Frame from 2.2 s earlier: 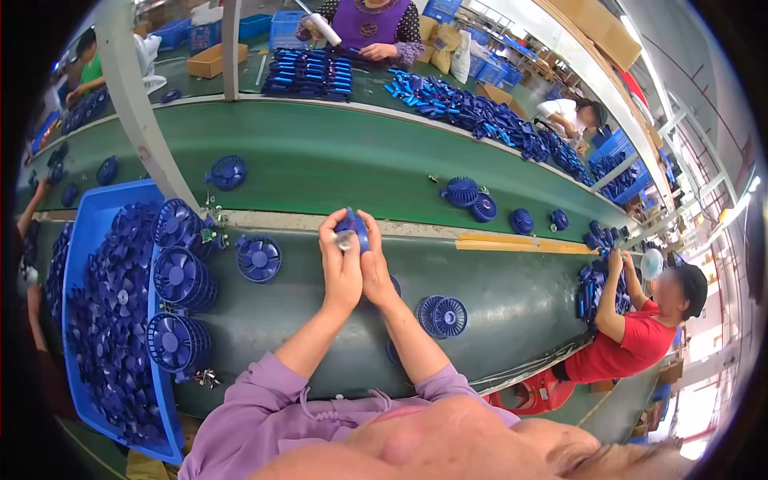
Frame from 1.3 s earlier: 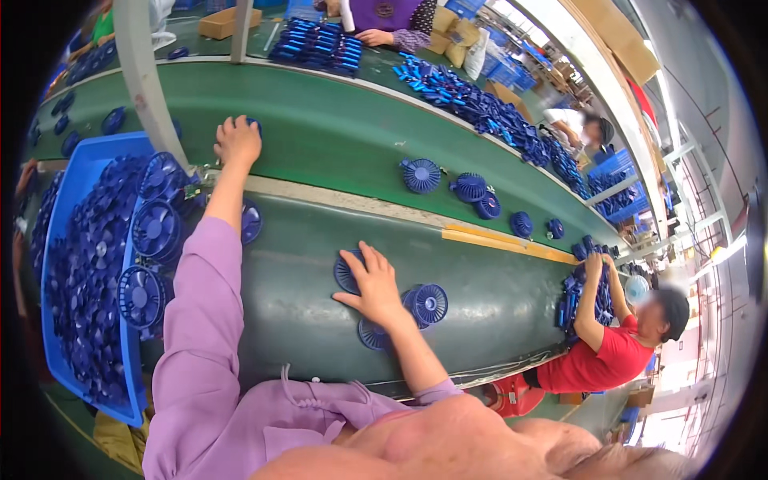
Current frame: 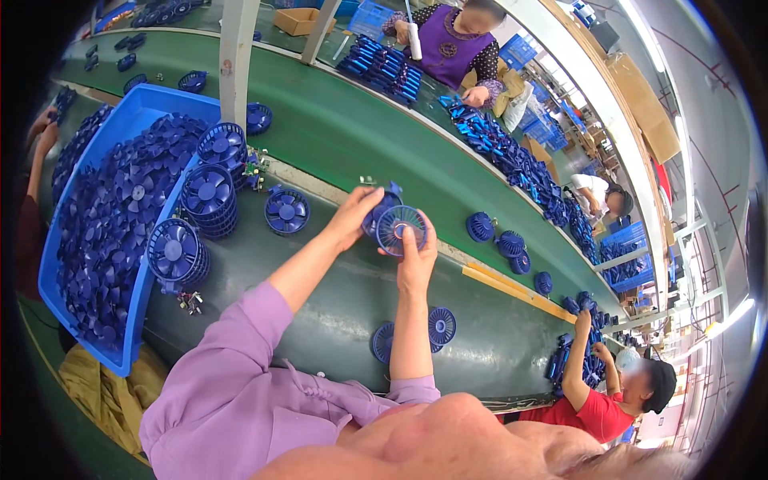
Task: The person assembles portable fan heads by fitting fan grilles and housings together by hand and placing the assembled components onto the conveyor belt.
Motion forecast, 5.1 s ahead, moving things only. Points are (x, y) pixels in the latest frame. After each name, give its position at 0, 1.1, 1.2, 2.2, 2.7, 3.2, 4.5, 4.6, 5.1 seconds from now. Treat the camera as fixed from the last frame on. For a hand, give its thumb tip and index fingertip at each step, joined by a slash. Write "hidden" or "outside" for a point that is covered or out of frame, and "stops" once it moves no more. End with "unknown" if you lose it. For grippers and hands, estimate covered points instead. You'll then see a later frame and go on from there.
blue fan housing: (382, 210) (392, 206) (403, 207) (457, 199) stops
blue fan housing: (287, 211) (287, 211) (287, 211) (350, 223) (361, 225) (367, 227) (527, 268) stops
blue fan housing: (257, 118) (257, 118) (257, 118) (257, 118) (257, 118) (257, 118) (331, 154) (337, 157) (356, 189)
round blue fan grille: (401, 230) (392, 204) (403, 206) (459, 197) stops
round blue fan grille: (440, 325) (440, 325) (440, 325) (410, 237) (372, 228) (375, 228) (527, 268) stops
round blue fan grille: (433, 330) (433, 330) (433, 330) (433, 330) (433, 330) (433, 330) (428, 315) (426, 314) (455, 266)
left hand: (377, 188)/(383, 190) (354, 212)/(355, 194) (352, 214)/(354, 194) (338, 201)/(330, 201) (338, 193)/(351, 208) (354, 208)/(372, 209) (329, 144)/(319, 128) (337, 148)/(331, 135) (353, 169)/(358, 170)
right hand: (407, 228)/(416, 212) (396, 216)/(422, 195) (409, 213)/(440, 195) (407, 241)/(414, 233) (352, 240)/(374, 211) (353, 246)/(383, 204) (394, 322)/(421, 293) (387, 320)/(415, 296) (438, 253)/(426, 247)

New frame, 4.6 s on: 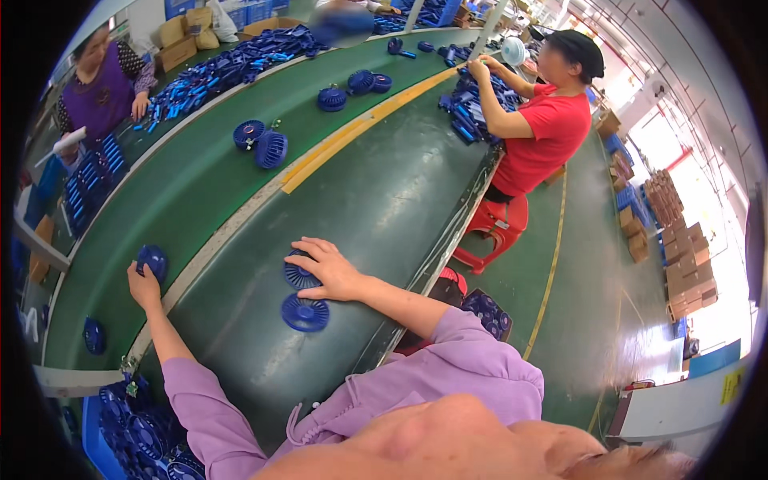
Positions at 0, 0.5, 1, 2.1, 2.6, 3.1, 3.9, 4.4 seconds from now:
blue fan housing: (151, 263) (172, 271) (200, 282) (188, 285) (260, 172) (348, 101) stops
blue fan housing: (95, 335) (95, 335) (95, 335) (95, 335) (95, 335) (136, 261) (187, 267) (184, 282)
round blue fan grille: (302, 270) (241, 234) (203, 280) (190, 283) (262, 171) (348, 101) stops
round blue fan grille: (305, 312) (305, 312) (305, 312) (305, 312) (305, 312) (303, 309) (181, 268) (176, 285)
left hand: (142, 261)/(131, 262) (154, 267)/(159, 257) (174, 278)/(188, 258) (181, 287)/(176, 270) (200, 266)/(177, 259) (117, 274)/(103, 280) (151, 284)/(161, 256) (149, 293)/(150, 276)
right hand: (304, 297)/(289, 259) (244, 228)/(238, 233) (205, 289)/(181, 264) (204, 298)/(186, 258) (240, 209)/(240, 170) (317, 326)/(282, 302) (179, 268)/(170, 238) (178, 312)/(156, 266)

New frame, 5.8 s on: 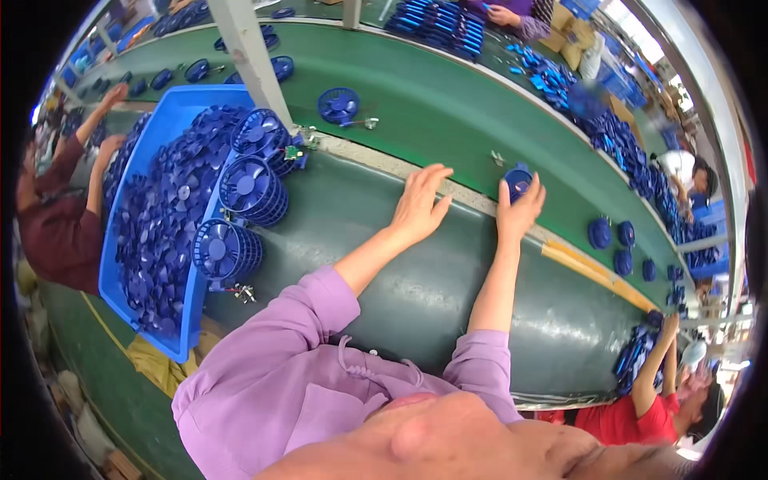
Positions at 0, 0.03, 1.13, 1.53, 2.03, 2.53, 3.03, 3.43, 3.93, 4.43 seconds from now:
blue fan housing: (518, 185) (527, 187) (555, 194) stops
blue fan housing: (338, 106) (338, 106) (338, 106) (338, 106) (338, 106) (372, 115) (393, 121) (412, 140) (410, 156) (419, 162)
round blue fan grille: (518, 185) (527, 187) (556, 193) stops
left hand: (448, 195)/(444, 165) (450, 198)/(449, 173) (444, 202)/(450, 187) (440, 201)/(448, 188) (431, 196)/(440, 181) (410, 112)/(435, 104) (390, 104)/(393, 101) (407, 134)/(422, 134) (406, 150)/(418, 146) (419, 157)/(418, 147)
right hand: (499, 177)/(522, 166) (506, 184)/(531, 174) (476, 186)/(479, 179) (471, 185)/(474, 178) (463, 182)/(466, 181) (453, 175)/(456, 173) stops

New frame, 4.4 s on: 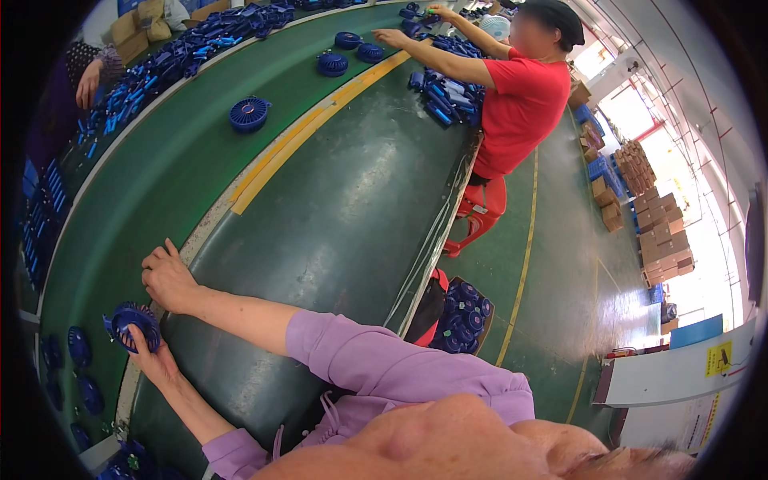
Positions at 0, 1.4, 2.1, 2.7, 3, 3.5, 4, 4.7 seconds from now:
blue fan housing: (134, 328) (141, 349) (145, 357) (142, 338) (132, 350) (125, 362) (123, 369) (121, 386)
blue fan housing: hidden (79, 337) (79, 337) (79, 337) (79, 337) (78, 328) hidden (68, 393)
blue fan housing: hidden (89, 388) (89, 388) (89, 388) (89, 388) (89, 388) (64, 401) (76, 400)
left hand: (130, 327)/(125, 315) (140, 353)/(128, 340) (146, 356)/(130, 340) (148, 348)/(130, 335) (141, 357)/(122, 348) (135, 363)/(118, 363) (133, 368)/(123, 376) (126, 382)/(117, 393)
right hand: (153, 290)/(150, 284) (157, 283)/(154, 275) (160, 283)/(156, 276) (164, 269)/(157, 260) (134, 278)/(111, 252) (110, 293)/(94, 264) (78, 355)/(55, 334) (94, 366)/(66, 332)

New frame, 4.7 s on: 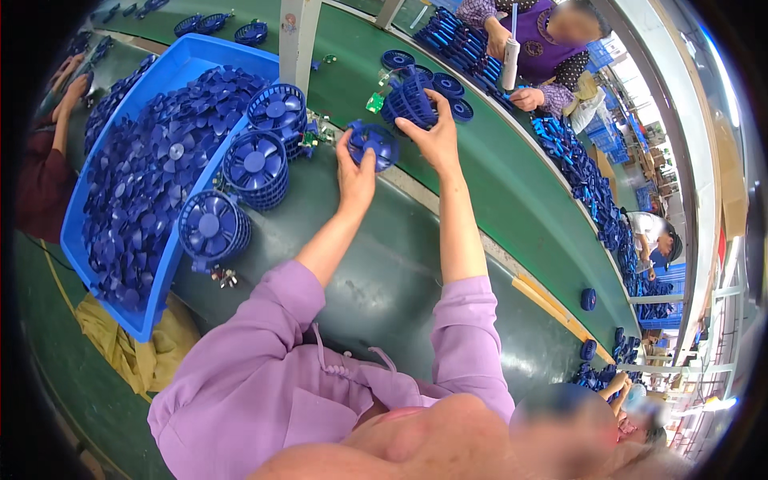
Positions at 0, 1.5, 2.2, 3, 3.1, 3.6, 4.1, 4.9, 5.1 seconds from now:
blue fan housing: (372, 146) (340, 179) stops
blue fan housing: (412, 91) (339, 166) stops
blue fan housing: (408, 102) (340, 170) stops
blue fan housing: (402, 113) (340, 175) stops
blue fan housing: hidden (342, 91) (342, 91) (342, 91) (342, 91) (342, 91) (342, 91) (342, 91) (403, 122)
round blue fan grille: (397, 60) (397, 60) (471, 81) (508, 120) (506, 124) (496, 183) (543, 219) (495, 250) (499, 274)
round blue fan grille: (419, 74) (453, 98) (464, 93) (497, 126) (494, 131) (467, 190) (506, 227) (451, 242) (442, 262)
round blue fan grille: (446, 85) (446, 85) (446, 85) (500, 139) (499, 144) (473, 193) (492, 197) (438, 252) (435, 268)
round blue fan grille: (458, 109) (458, 109) (458, 109) (494, 144) (491, 148) (450, 210) (428, 276) stops
round blue fan grille: hidden hidden hidden hidden hidden hidden (481, 241) (476, 274) (476, 274)
left hand: (372, 152)/(352, 132) (422, 266)/(431, 261) (414, 269)/(420, 266) (415, 271)/(420, 269) (414, 268)/(419, 268) (406, 253)/(419, 243) (406, 242)/(416, 224) (436, 206)/(435, 198) (446, 144)/(453, 131)
right hand: (400, 122)/(428, 94) (415, 110)/(437, 83) (449, 90)/(458, 84) (484, 133)/(501, 119) (484, 140)/(499, 125) (464, 209)/(473, 181) (488, 236)/(493, 206) (447, 250)/(454, 222) (447, 255)/(450, 242)

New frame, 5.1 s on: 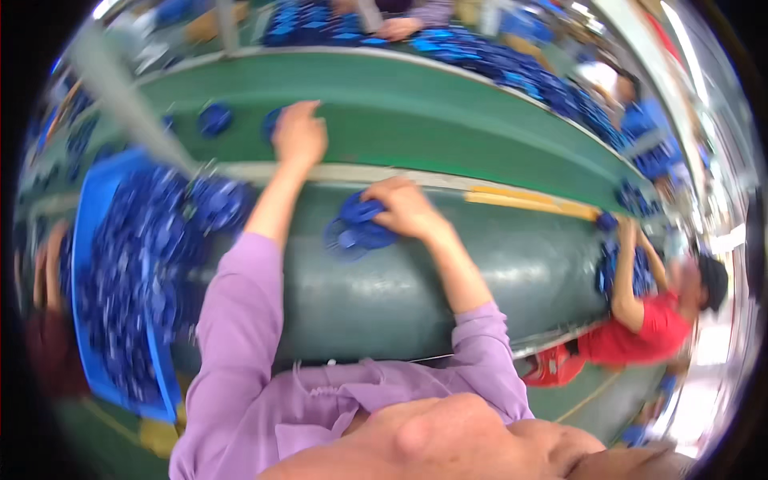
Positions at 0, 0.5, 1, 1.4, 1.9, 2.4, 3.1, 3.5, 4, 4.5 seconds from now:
blue fan housing: (278, 125) (307, 142) (308, 182) (309, 174) (381, 138) (424, 139) stops
blue fan housing: (215, 119) (215, 119) (215, 119) (215, 119) (215, 119) (277, 117) (324, 184) (316, 184) (328, 178) (322, 183)
round blue fan grille: (364, 209) (408, 196) (340, 191) (295, 175) (379, 138) (424, 136) stops
round blue fan grille: (370, 223) (405, 224) stops
round blue fan grille: (364, 233) (380, 242) (380, 242) (380, 242) (380, 242) (374, 238) (356, 172) (331, 181) (337, 173) (331, 176)
left hand: (314, 118)/(313, 104) (301, 126)/(294, 125) (281, 155)/(314, 152) (302, 163)/(318, 155) (321, 129)/(307, 114) (273, 117)/(258, 109) (318, 151)/(339, 148) (305, 160)/(324, 157) (326, 170)/(326, 154) (328, 180)/(323, 162)
right hand: (375, 213)/(369, 200) (361, 192)/(364, 181) (329, 175)/(328, 146) (319, 198)/(327, 153) (384, 142)/(404, 115) (351, 270)/(338, 234) (358, 165)/(367, 140) (320, 203)/(331, 155) (348, 172)/(329, 156) (343, 171)/(322, 155)

